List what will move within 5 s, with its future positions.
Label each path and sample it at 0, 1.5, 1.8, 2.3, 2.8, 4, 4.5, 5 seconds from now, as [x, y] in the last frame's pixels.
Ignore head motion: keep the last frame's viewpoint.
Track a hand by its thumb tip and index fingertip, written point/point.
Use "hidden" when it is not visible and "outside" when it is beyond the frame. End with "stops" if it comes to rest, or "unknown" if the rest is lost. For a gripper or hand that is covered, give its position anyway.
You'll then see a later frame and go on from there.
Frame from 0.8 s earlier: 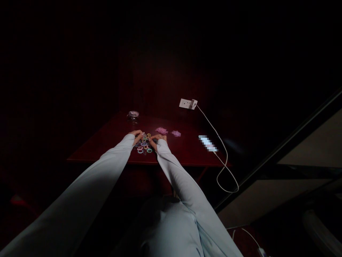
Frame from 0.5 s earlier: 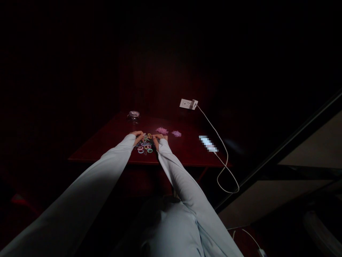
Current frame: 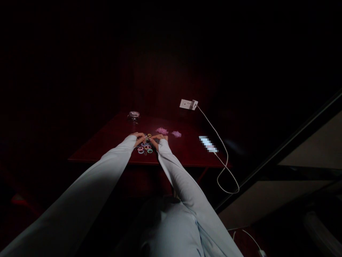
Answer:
left hand: [146, 137]/[144, 142] [147, 136]/[142, 140] [147, 137]/[143, 141] [147, 137]/[144, 141] [147, 136]/[144, 140] [147, 135]/[144, 139] [147, 136]/[144, 140] [151, 142]/[148, 143]
right hand: [149, 138]/[149, 139] [164, 135]/[163, 137] [150, 135]/[151, 136] [147, 138]/[148, 139] [166, 134]/[165, 136] [147, 153]/[145, 150] [144, 150]/[147, 150] [149, 144]/[150, 146]

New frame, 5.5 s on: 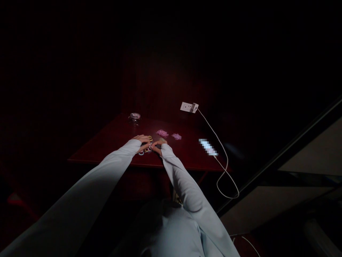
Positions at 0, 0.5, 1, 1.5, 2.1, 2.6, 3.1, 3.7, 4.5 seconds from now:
small beige hair tie: hidden hidden [150, 142] [155, 140] [166, 141] hidden hidden hidden hidden
left hand: [151, 143]/[149, 147] [150, 140]/[147, 144] [149, 140]/[148, 144] [149, 140]/[147, 144] [140, 133]/[140, 136] [137, 132]/[139, 135] [143, 132]/[142, 137] [147, 137]/[146, 140] [149, 147]/[147, 146]
right hand: [149, 145]/[150, 147] [149, 145]/[149, 146] [150, 145]/[151, 143] [156, 140]/[155, 141] [166, 139]/[166, 141] [151, 143]/[151, 142] [151, 144]/[150, 143] [150, 145]/[149, 146] [150, 145]/[149, 146]

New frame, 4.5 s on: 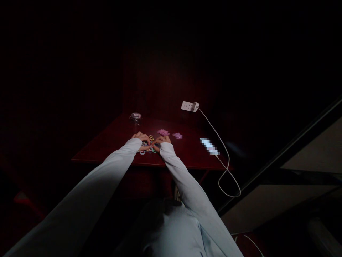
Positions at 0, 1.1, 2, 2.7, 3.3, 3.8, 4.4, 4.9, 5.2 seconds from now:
left hand: [150, 147]/[148, 146] [149, 136]/[148, 140] [133, 126]/[136, 136] [138, 128]/[139, 138] [141, 129]/[142, 139] [141, 130]/[142, 140] [141, 130]/[142, 140] [144, 131]/[142, 141] [150, 138]/[146, 142]
right hand: [152, 144]/[150, 145] [168, 137]/[167, 138] [139, 147]/[141, 144] [138, 147]/[140, 147] [146, 141]/[146, 142] [146, 142]/[145, 141] [144, 150]/[144, 148] [146, 145]/[145, 144] [151, 140]/[151, 140]

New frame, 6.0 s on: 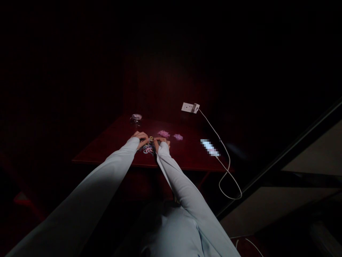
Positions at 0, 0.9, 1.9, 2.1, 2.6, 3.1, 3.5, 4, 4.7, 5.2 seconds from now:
small beige hair tie: [154, 140] [170, 140] hidden hidden hidden hidden hidden hidden hidden hidden
left hand: [149, 139]/[147, 142] [148, 138]/[147, 142] [144, 130]/[142, 139] [144, 130]/[142, 140] [144, 131]/[142, 140] [146, 136]/[145, 140] stops
right hand: [154, 139]/[153, 141] [170, 137]/[170, 141] [147, 145]/[145, 142] [147, 146]/[144, 142] [146, 145]/[146, 145] [147, 145]/[146, 145] [148, 143]/[148, 143] stops

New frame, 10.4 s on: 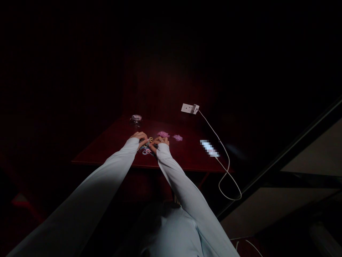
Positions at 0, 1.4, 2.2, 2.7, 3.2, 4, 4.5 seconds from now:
left hand: [149, 139]/[146, 142] [145, 134]/[142, 139] [138, 130]/[137, 135] [148, 139]/[146, 142] unknown
right hand: [147, 143]/[148, 146] [148, 144]/[149, 147] [148, 146]/[149, 149] [147, 144]/[148, 148] [147, 144]/[148, 146] [149, 144]/[149, 145] [173, 139]/[173, 141]

